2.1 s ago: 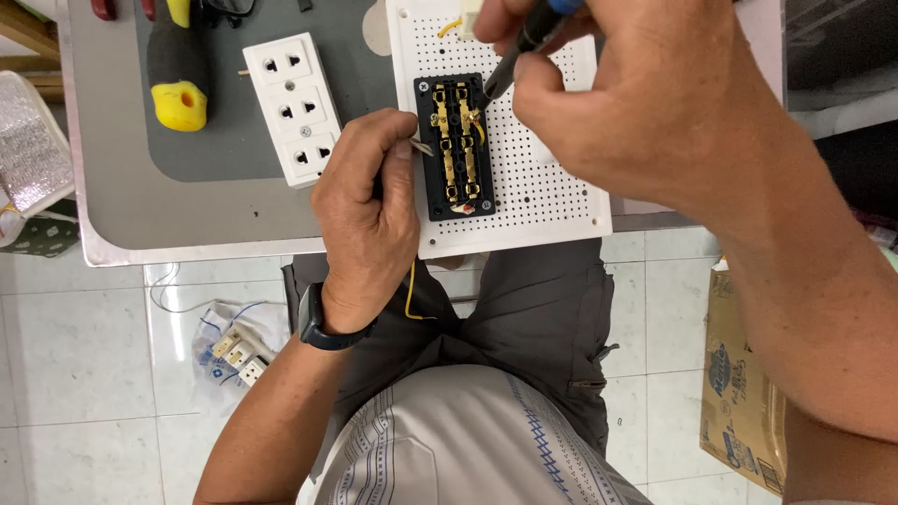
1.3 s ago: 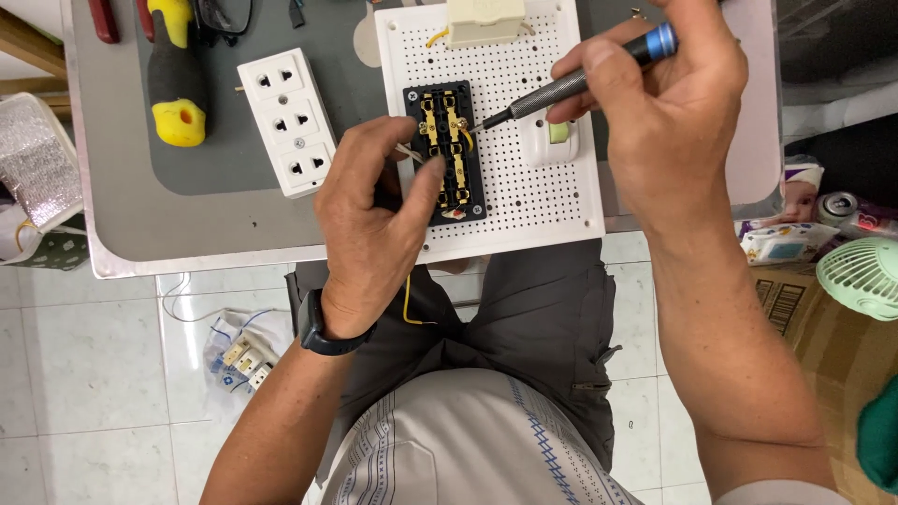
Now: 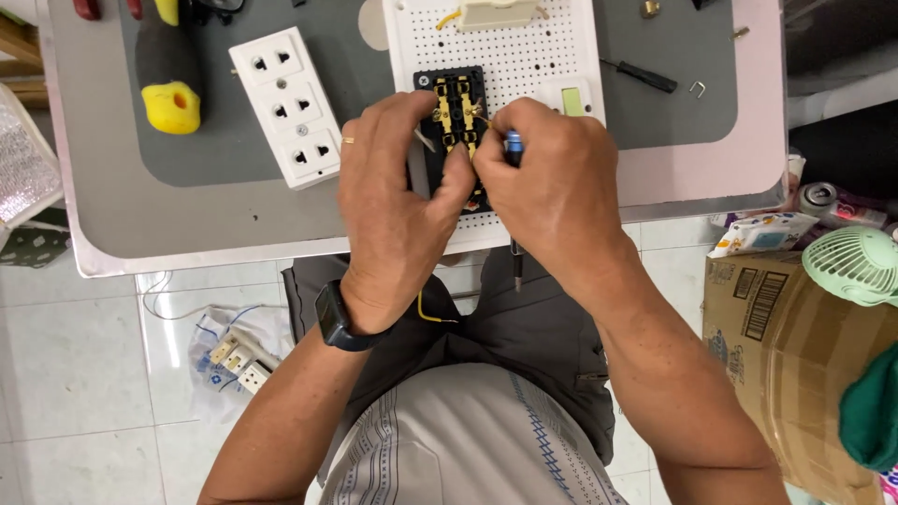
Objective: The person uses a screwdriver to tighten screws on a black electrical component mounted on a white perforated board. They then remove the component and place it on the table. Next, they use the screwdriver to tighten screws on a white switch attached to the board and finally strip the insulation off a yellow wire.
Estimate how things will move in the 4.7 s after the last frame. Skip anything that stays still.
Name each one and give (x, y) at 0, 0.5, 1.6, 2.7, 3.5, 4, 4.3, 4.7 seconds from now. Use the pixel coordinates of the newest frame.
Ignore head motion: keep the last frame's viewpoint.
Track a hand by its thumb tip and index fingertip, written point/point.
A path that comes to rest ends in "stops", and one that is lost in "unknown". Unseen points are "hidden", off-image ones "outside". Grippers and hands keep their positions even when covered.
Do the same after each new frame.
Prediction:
black screwdriver with blue cap: (515, 189) (522, 191) (517, 18) hidden hidden (416, 66) (413, 39) hidden
left hand: (447, 151)/(434, 103) (451, 149)/(435, 111) (416, 147)/(418, 117) (408, 145)/(416, 119) (424, 145)/(411, 110) (422, 147)/(417, 118) stops
right hand: (496, 133)/(496, 136) (505, 146)/(481, 132) outside/(556, 1) unknown

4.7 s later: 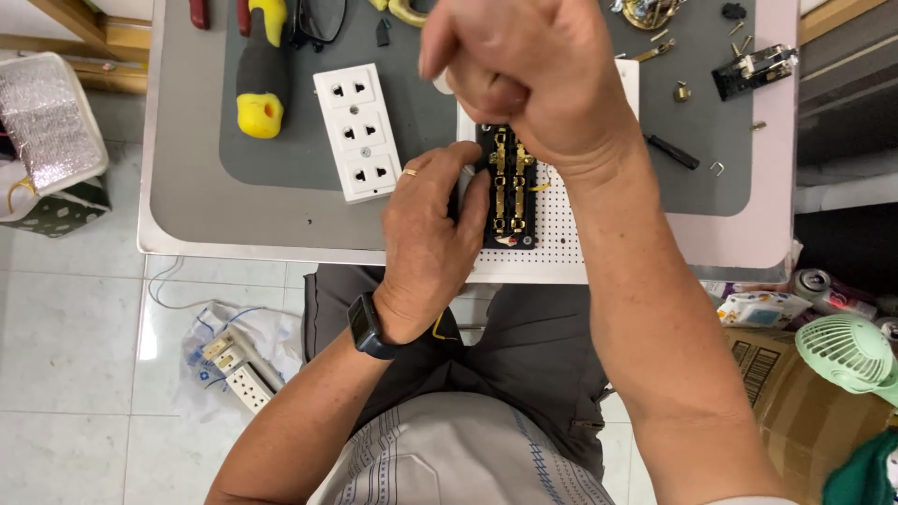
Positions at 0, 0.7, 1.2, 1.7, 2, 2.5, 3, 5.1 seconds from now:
black screwdriver with blue cap: hidden hidden (493, 47) (515, 107) (523, 130) hidden hidden (588, 57)
black socket base with brass contacts: (507, 185) (506, 233) (506, 227) (527, 151) (520, 182) (519, 164) (521, 164) (504, 195)
left hand: (479, 178)/(480, 152) (499, 200)/(479, 190) (504, 194)/(483, 175) (505, 196)/(474, 202) (496, 219)/(454, 241) (498, 216)/(467, 198) (495, 214)/(458, 217) (464, 187)/(469, 154)
right hand: (473, 14)/(434, 70) outside (436, 20)/(368, 58) (406, 44)/(327, 49) outside outside outside (601, 19)/(595, 3)

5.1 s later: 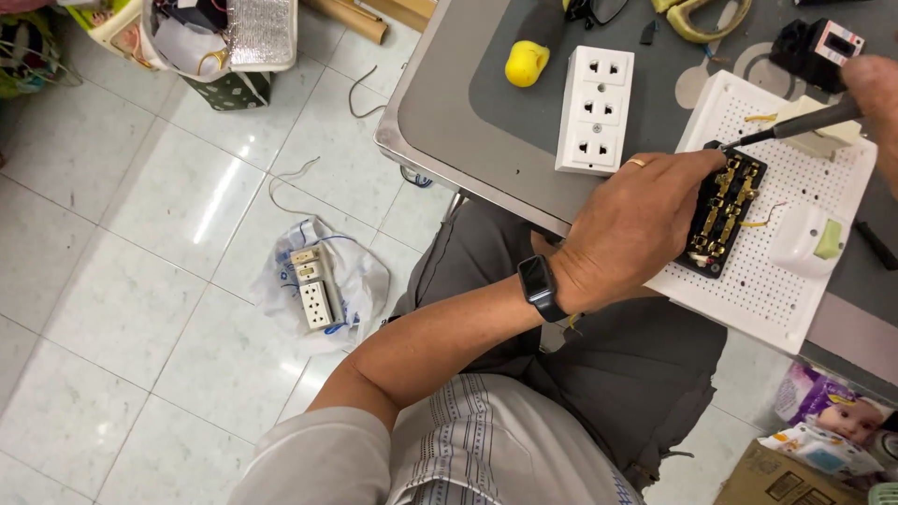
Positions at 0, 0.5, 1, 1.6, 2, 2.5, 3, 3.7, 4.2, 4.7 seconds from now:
black screwdriver with blue cap: (811, 122) (815, 121) (820, 118) (849, 107) (853, 111) (869, 114) (846, 119) outside (885, 277) hidden
silver mounting screw: (724, 147) (724, 147) (724, 147) (724, 147) (724, 147) (732, 143) (741, 138) hidden hidden (653, 111)
left hand: (695, 187)/(720, 158) (702, 185)/(721, 152) (691, 188)/(723, 157) (695, 176)/(720, 152) (724, 183)/(743, 123) (731, 138)/(716, 147) (731, 139)/(704, 141) (680, 98)/(640, 101) (727, 146)/(731, 147) (714, 311)/(733, 206)

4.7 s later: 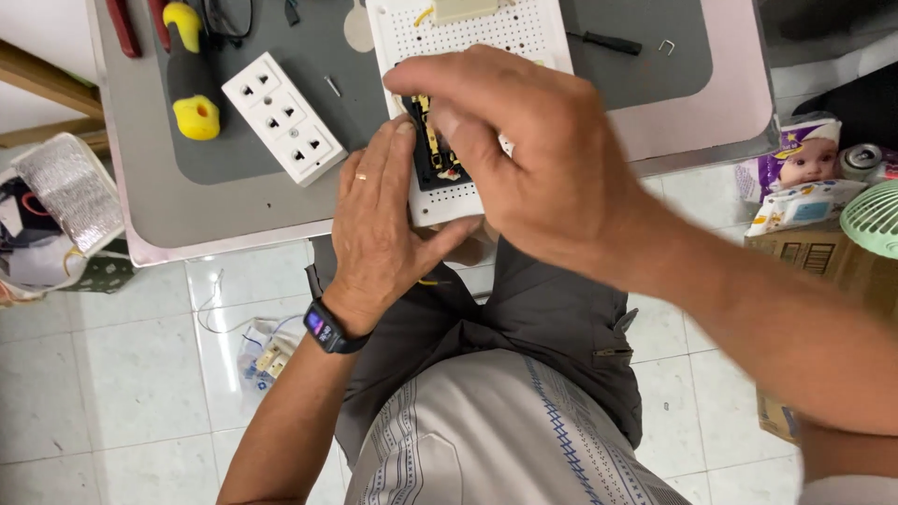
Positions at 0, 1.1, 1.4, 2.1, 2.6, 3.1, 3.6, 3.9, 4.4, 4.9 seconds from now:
black screwdriver with blue cap: hidden hidden (435, 144) (464, 118) (491, 120) (482, 129) (480, 135) (493, 126) (482, 139) (483, 145)
left hand: (477, 218)/(404, 132) (479, 215)/(388, 129) (477, 216)/(386, 131) (476, 215)/(392, 131) (477, 218)/(393, 137) (477, 217)/(388, 136) (476, 215)/(393, 136) stops
right hand: (450, 100)/(404, 77) (442, 37)/(421, 92) (420, 19)/(404, 38) (445, 52)/(418, 99) (434, 60)/(475, 23) (484, 107)/(456, 76) (493, 114)/(441, 71) (481, 94)/(469, 74) (491, 110)/(472, 99) (498, 134)/(468, 122)

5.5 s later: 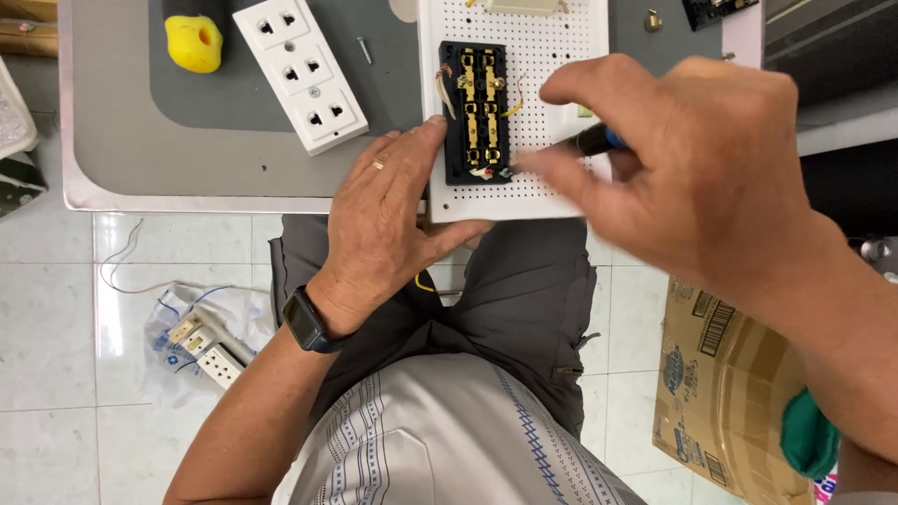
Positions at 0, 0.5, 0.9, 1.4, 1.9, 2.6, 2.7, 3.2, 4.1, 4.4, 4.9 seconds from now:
black screwdriver with blue cap: (578, 146) (552, 152) (570, 152) (601, 161) (649, 173) (742, 169) (736, 179) (684, 197) (590, 228) (699, 251) (687, 230)
black socket base with brass contacts: (476, 114) (476, 114) (476, 114) (479, 114) (477, 93) (460, 110) (460, 110) (475, 113) (271, 124) (182, 129) (145, 62)
left hand: (494, 224)/(437, 127) (492, 224)/(440, 129) (488, 226)/(447, 129) (515, 194)/(517, 143) (522, 170)/(507, 171) (386, 27)/(360, 28) (418, 15)/(403, 1) (509, 145)/(529, 130) unknown
right hand: (540, 125)/(557, 107) (560, 128)/(540, 106) (599, 133)/(542, 89) (594, 146)/(577, 85) (661, 165)/(648, 99) (802, 155)/(818, 117) (788, 145)/(790, 109) (556, 211)/(562, 176) (557, 227)/(560, 178) (711, 166)/(683, 152) (722, 130)/(696, 135)

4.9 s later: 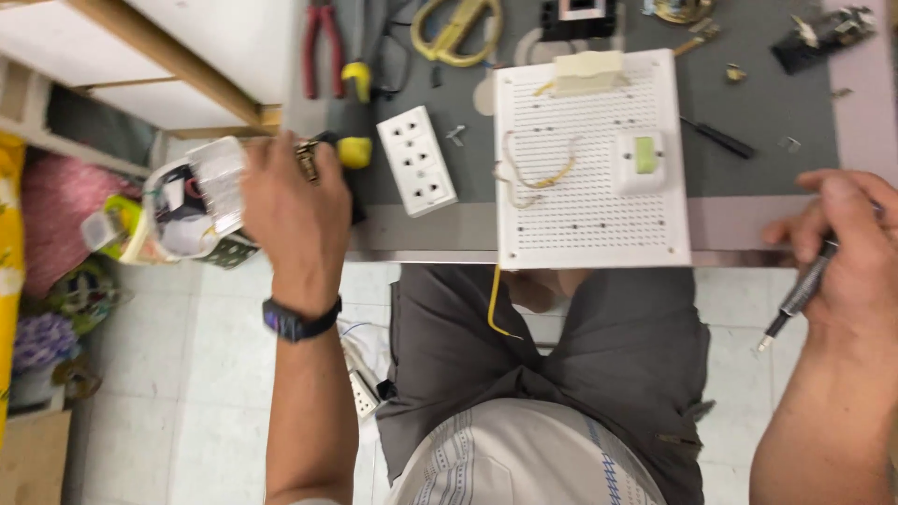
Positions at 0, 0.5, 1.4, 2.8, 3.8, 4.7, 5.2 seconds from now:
black screwdriver with blue cap: (804, 288) (791, 280) (785, 276) (745, 359) (693, 217) (645, 231) (624, 240)
black socket base with brass contacts: (320, 171) (322, 189) stops
white perforated board with switch and wires: (592, 161) (592, 161) (592, 159) (594, 159) (660, 75) (638, 44) (632, 46)
left hand: (328, 149)/(306, 140) (435, 191)/(434, 160) (536, 167)/(524, 110) (550, 264)/(536, 195) (587, 60)/(573, 76) (584, 6)/outside (582, 5)/outside
right hand: (831, 177)/(803, 183) (812, 189)/(790, 189) (790, 203)/(780, 185) (714, 264)/(720, 287) (658, 193)/(643, 177) (683, 123)/(661, 146) (664, 113)/(604, 100)

